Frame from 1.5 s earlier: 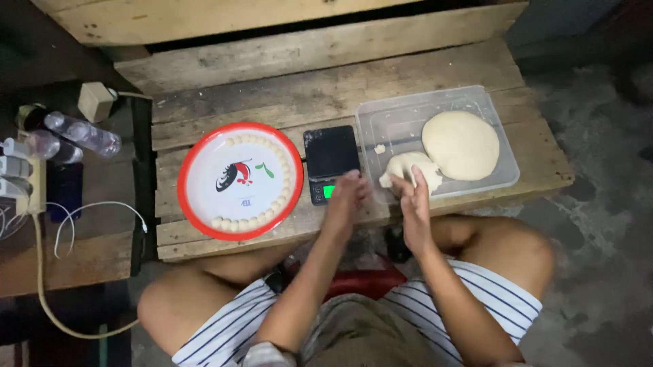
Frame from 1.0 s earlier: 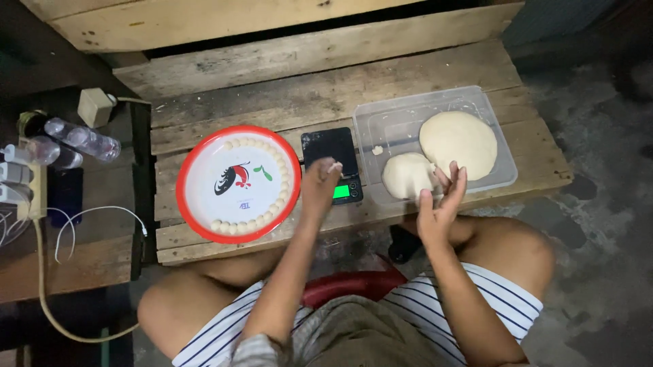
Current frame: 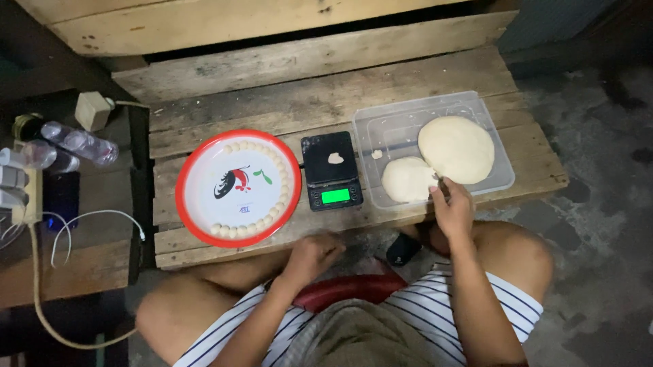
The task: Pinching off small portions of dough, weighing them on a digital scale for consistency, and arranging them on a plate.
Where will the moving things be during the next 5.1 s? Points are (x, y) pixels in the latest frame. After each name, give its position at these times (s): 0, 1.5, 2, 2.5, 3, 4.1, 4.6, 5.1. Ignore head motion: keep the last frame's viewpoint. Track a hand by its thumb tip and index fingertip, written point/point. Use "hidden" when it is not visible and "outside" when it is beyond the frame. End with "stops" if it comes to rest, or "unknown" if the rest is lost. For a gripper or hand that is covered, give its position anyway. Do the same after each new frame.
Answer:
left hand: (342, 246)/(342, 249) (335, 247)/(339, 244) (336, 244)/(341, 243) (337, 244)/(339, 246) (354, 219)/(364, 223) (317, 182)/(317, 183) (295, 234)/(292, 231) (312, 235)/(309, 243)
right hand: (433, 185)/(445, 179) (444, 183)/(448, 184) (445, 178)/(443, 185) (448, 187)/(447, 187) (372, 226)/(359, 216) (420, 195)/(436, 178) (446, 192)/(459, 181) (425, 185)/(428, 197)

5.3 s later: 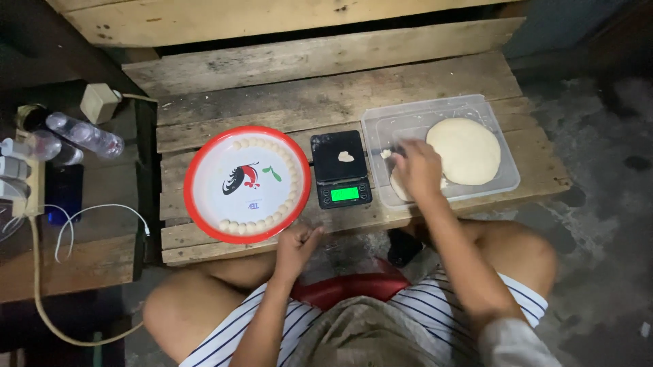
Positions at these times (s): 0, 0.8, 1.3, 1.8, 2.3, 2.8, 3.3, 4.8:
left hand: (322, 231)/(311, 247) (339, 238)/(344, 234) (328, 228)/(339, 219) (340, 233)/(338, 245) (333, 235)/(328, 242) (336, 230)/(328, 234) (340, 233)/(323, 236) (312, 216)/(335, 209)
right hand: (393, 155)/(399, 146) (412, 146)/(408, 147) (342, 213)/(340, 213) (344, 233)/(343, 234) (352, 156)/(352, 158) (348, 219)/(344, 225) (361, 197)/(360, 201) (328, 255)/(320, 232)

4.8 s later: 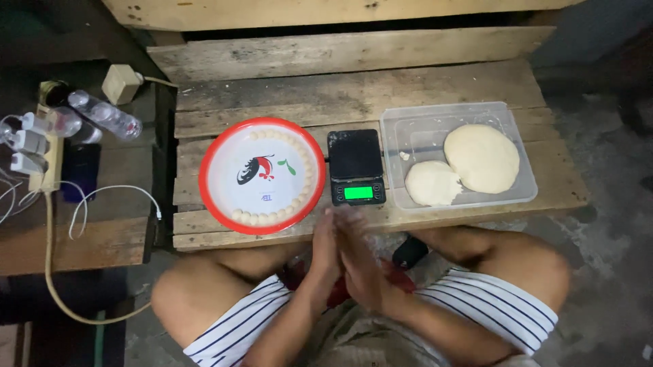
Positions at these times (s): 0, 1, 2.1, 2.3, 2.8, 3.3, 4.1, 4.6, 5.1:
small dough portion: hidden hidden hidden hidden hidden hidden (345, 261) (221, 204) (224, 209)
left hand: (325, 213)/(348, 208) (374, 334)/(366, 263) (371, 260)/(376, 240) (373, 267)/(381, 255) (372, 254)/(376, 225) (366, 262)/(372, 233) (341, 249)/(344, 243) (230, 201)/(222, 204) (235, 213)/(223, 194)
right hand: (339, 254)/(333, 230) (386, 268)/(403, 240) (368, 257)/(372, 235) (374, 268)/(382, 239) (366, 247)/(382, 222) (362, 268)/(381, 230) (375, 259)/(363, 250) (383, 233)/(372, 257) (385, 228)/(367, 239)

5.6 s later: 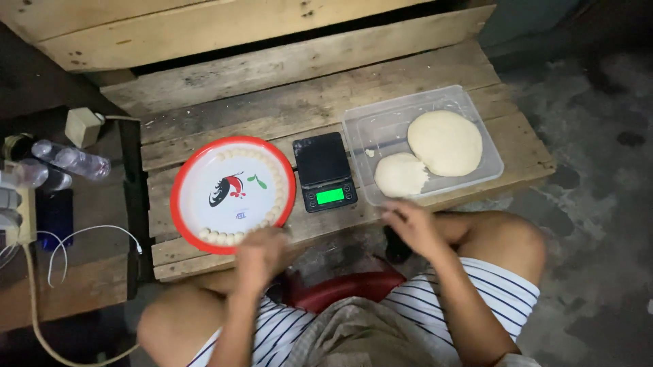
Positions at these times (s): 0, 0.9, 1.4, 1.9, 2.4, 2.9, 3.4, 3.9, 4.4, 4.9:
small dough portion: (370, 152) (348, 148) (323, 162) (322, 169) stops
tiny pinch of dough: hidden hidden hidden hidden hidden hidden hidden (434, 178) (467, 180) (346, 164)
left hand: (284, 237)/(286, 238) (339, 272)/(332, 278) (334, 268)/(329, 275) (337, 265)/(329, 276) (334, 269)/(333, 269) (373, 272)/(370, 267) (423, 223)/(424, 189) (427, 203)/(429, 178) (424, 196)/(429, 173) (364, 277)/(370, 251)
right hand: (384, 217)/(384, 208) (350, 149)/(349, 145) (315, 165)/(318, 161) (323, 156)/(320, 153) (359, 155)/(353, 139) (443, 182)/(446, 173) (427, 180)/(430, 177) (432, 181)/(433, 177) (469, 182)/(474, 170) (353, 163)/(357, 143)

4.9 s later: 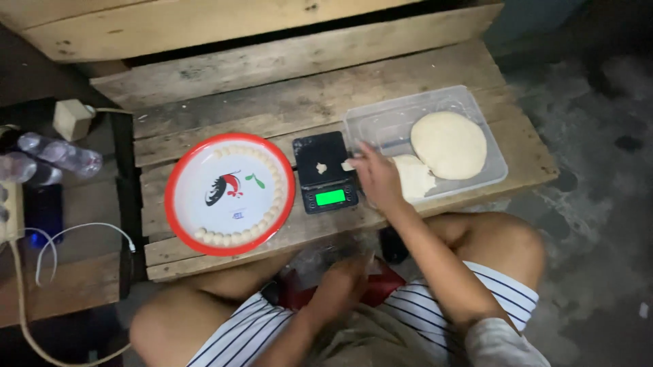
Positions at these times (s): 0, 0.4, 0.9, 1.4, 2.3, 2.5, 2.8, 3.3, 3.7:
tiny pinch of dough: (348, 165) (324, 169) hidden hidden hidden hidden hidden hidden hidden
left hand: (364, 282)/(371, 255) (350, 281)/(360, 260) (350, 286)/(358, 279) (354, 286)/(359, 282) (323, 176)/(315, 159) (326, 173)/(324, 171) (362, 219)/(360, 207) (358, 252)/(350, 224) (360, 261)/(365, 246)
right hand: (354, 165)/(359, 144) (326, 165)/(333, 141) (416, 197)/(417, 186) (434, 202)/(436, 197) (464, 181)/(453, 201) (457, 185)/(447, 207) (397, 205)/(378, 206) (349, 276)/(347, 235) (375, 263)/(377, 226)

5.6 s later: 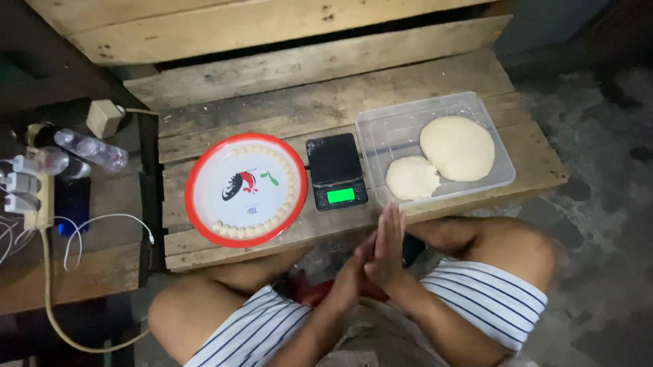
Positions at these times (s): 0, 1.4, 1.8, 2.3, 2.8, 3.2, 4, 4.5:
left hand: (356, 252)/(376, 245) (214, 215)/(209, 213) (211, 224)/(213, 213) (216, 230)/(208, 210) (232, 227)/(227, 219) (388, 255)/(385, 240) (426, 227)/(429, 195) (433, 207)/(440, 180)
right hand: (359, 259)/(372, 231) (360, 251)/(362, 214) (363, 244)/(367, 211) (360, 240)/(366, 211) (376, 221)/(384, 197) (447, 187)/(458, 179) (436, 184)/(443, 180) (439, 185)/(444, 182)

